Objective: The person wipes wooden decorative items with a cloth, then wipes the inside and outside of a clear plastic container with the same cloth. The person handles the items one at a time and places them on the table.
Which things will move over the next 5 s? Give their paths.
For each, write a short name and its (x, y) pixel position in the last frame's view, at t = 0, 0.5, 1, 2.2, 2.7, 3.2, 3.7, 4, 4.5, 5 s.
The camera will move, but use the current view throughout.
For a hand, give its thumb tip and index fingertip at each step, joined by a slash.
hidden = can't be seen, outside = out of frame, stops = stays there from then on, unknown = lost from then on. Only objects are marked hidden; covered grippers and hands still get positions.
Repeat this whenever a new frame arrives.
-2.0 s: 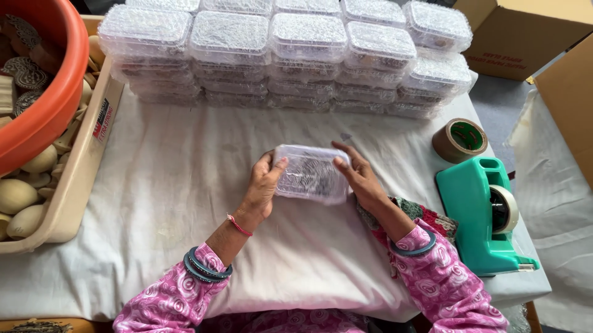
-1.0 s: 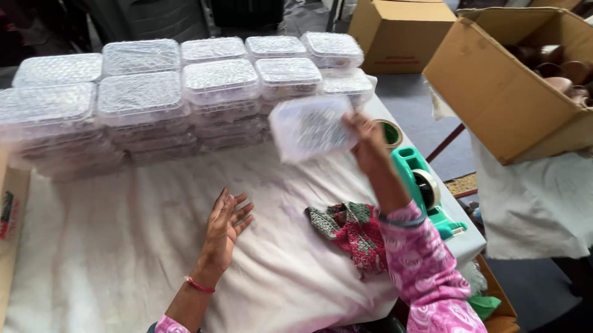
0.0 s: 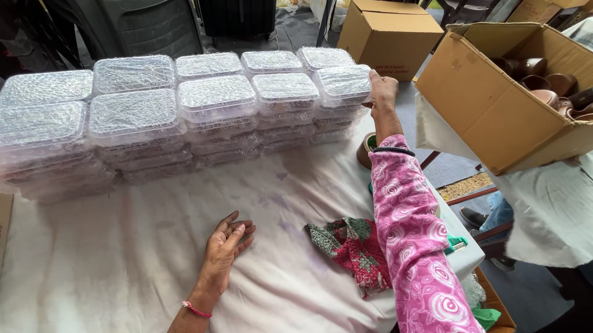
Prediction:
bubble-wrapped clear plastic container: (344, 85) (338, 84) (236, 103) stops
left hand: (239, 226)/(237, 212) (242, 225)/(243, 215) (242, 224)/(244, 214) (221, 221)/(216, 207) (139, 245)/(127, 224) outside outside outside outside outside
right hand: (372, 68)/(367, 78) (366, 72)/(367, 83) (343, 114)/(326, 66) (260, 202)/(240, 180) (255, 225)/(243, 208) (266, 215)/(255, 196) (264, 211)/(255, 195) (265, 217)/(254, 199) (262, 221)/(249, 204) (255, 222)/(244, 206)

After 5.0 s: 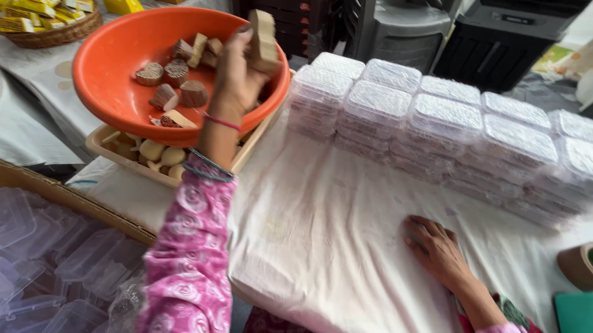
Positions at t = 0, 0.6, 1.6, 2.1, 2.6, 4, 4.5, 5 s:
red and green knitted cloth: (505, 313) (505, 313) (410, 204) (408, 200) (428, 217) (406, 222) (412, 229) (389, 214)
oblong carved wooden block: (262, 42) (400, 204) (395, 210) (395, 214) (386, 197) (397, 219) (402, 224) (379, 189)
left hand: (246, 29)/(259, 25) (397, 190)/(403, 200) (393, 192)/(409, 194) (396, 196)/(410, 200) (385, 179)/(396, 189) (407, 197)/(413, 190) (412, 204)/(423, 212) (373, 178)/(381, 186)
right hand: (410, 242)/(409, 224) (474, 315)/(494, 279) (417, 206)/(421, 189) (417, 209)/(419, 186) (445, 211)/(449, 197) (421, 215)/(419, 215) (427, 209)/(424, 210) (380, 222)/(397, 203)

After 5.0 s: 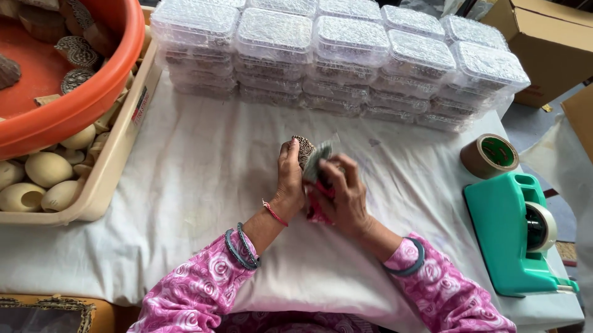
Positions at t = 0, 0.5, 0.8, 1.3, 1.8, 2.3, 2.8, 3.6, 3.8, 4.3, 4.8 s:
red and green knitted cloth: (320, 180) (349, 170) (334, 182) (336, 183) (344, 175) (344, 181) (367, 180) (342, 154) (316, 181) (360, 155) (362, 150)
oblong carved wooden block: (302, 151) (333, 148) (328, 138) (330, 142) (333, 159) (328, 161) (312, 153) (323, 174) (323, 155) (325, 162) (336, 180)
left hand: (293, 137)/(304, 144) (330, 155)/(339, 156) (318, 147)/(328, 148) (325, 153)/(325, 135) (337, 175)/(336, 148) (338, 170)/(337, 145) (296, 133)/(311, 140) (318, 146)/(334, 162) (303, 145)/(321, 150) (315, 143)/(329, 153) (331, 155)/(346, 168)
right hand: (313, 185)/(324, 161) (357, 161)/(359, 148) (341, 177)/(341, 161) (342, 176)/(342, 165) (341, 167)/(344, 157) (343, 168)/(342, 159) (362, 205)/(364, 171) (341, 170)/(344, 146) (319, 202)/(315, 183) (363, 155)/(368, 143) (359, 163)/(363, 146)

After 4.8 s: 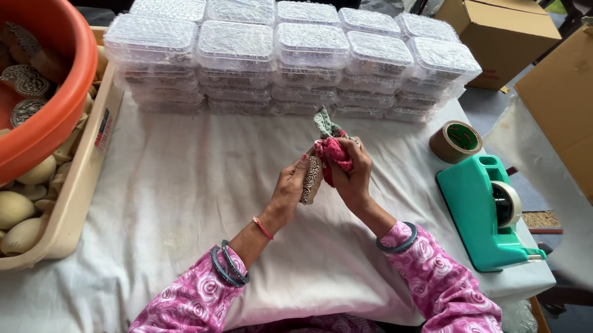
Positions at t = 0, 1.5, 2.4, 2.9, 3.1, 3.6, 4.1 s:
red and green knitted cloth: (333, 148) (326, 158) (345, 150) (298, 188) (324, 161) (339, 156) (335, 171)
oblong carved wooden block: (311, 179) (306, 167) (300, 171) (299, 153) (303, 172) (319, 171) (304, 157)
left hand: (303, 156)/(320, 167) (296, 153)/(312, 154) (299, 154)/(311, 160) (281, 154)/(295, 163) (295, 154)/(311, 166) (329, 181)/(322, 157) (314, 167)/(303, 144)
right hand: (332, 161)/(332, 143) (319, 167)/(325, 151) (346, 145)/(346, 137) (299, 211)/(295, 188) (323, 173)/(326, 153) (335, 150)/(332, 150) (329, 163)/(324, 161)

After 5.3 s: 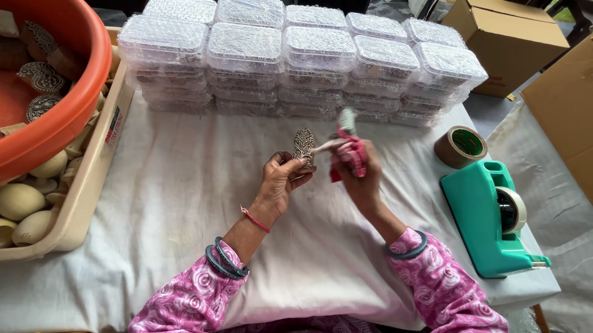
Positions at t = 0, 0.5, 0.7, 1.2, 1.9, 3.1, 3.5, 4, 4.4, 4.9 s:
red and green knitted cloth: (348, 151) (300, 215) (312, 218) (312, 218) (289, 222) (313, 196) (313, 196) (312, 196) (307, 197) (309, 185)
oblong carved wooden block: (303, 150) (296, 143) (303, 144) (356, 155) stops
paisley-shaped carved wooden block: hidden hidden hidden hidden outside outside outside outside (70, 68) (263, 132)
left hand: (301, 159)/(295, 157) (297, 154)/(288, 145) (307, 158)/(295, 138) (329, 179)/(322, 154) (280, 139)/(281, 133) (2, 164)/outside (4, 167)/outside outside (24, 37)/(79, 47) (247, 124)/(267, 126)
right hand: (337, 155)/(345, 145) (300, 237)/(296, 209) (317, 196)/(313, 170) (349, 167)/(360, 142) (298, 225)/(287, 205) (308, 198)/(307, 182) (308, 197)/(308, 180) (308, 197)/(307, 181) (304, 200)/(301, 178) (312, 191)/(306, 169)

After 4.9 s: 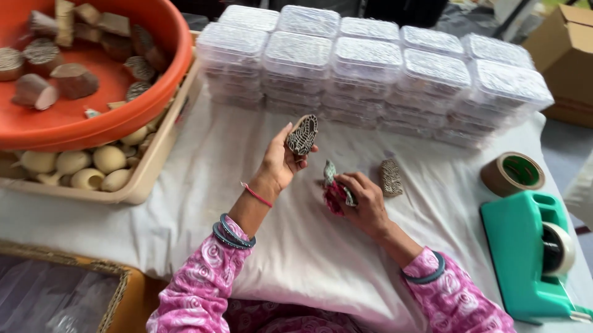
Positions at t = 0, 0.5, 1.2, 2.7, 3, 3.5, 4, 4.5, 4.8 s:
red and green knitted cloth: (336, 191) (359, 168) (338, 178) (364, 175) (363, 173) (359, 175) (375, 167) (367, 173) (345, 175)
paisley-shaped carved wooden block: (302, 135) (326, 165) (331, 171) (340, 163) (338, 166) (331, 164) (336, 165) (337, 170) (331, 174)
left hand: (289, 125)/(307, 130) (316, 154)/(331, 161) (326, 157)/(344, 161) (336, 162)/(344, 157) (338, 162)/(343, 157) (330, 156)/(338, 154) (341, 174)/(328, 139) (343, 180)/(331, 137) (339, 176)/(328, 136)
right hand: (340, 198)/(337, 176) (356, 165)/(365, 151) (327, 195)/(340, 169) (352, 169)/(358, 158) (358, 163)/(363, 152) (356, 172)/(360, 157) (369, 159)/(376, 149) (359, 161)/(362, 155) (341, 188)/(342, 165)

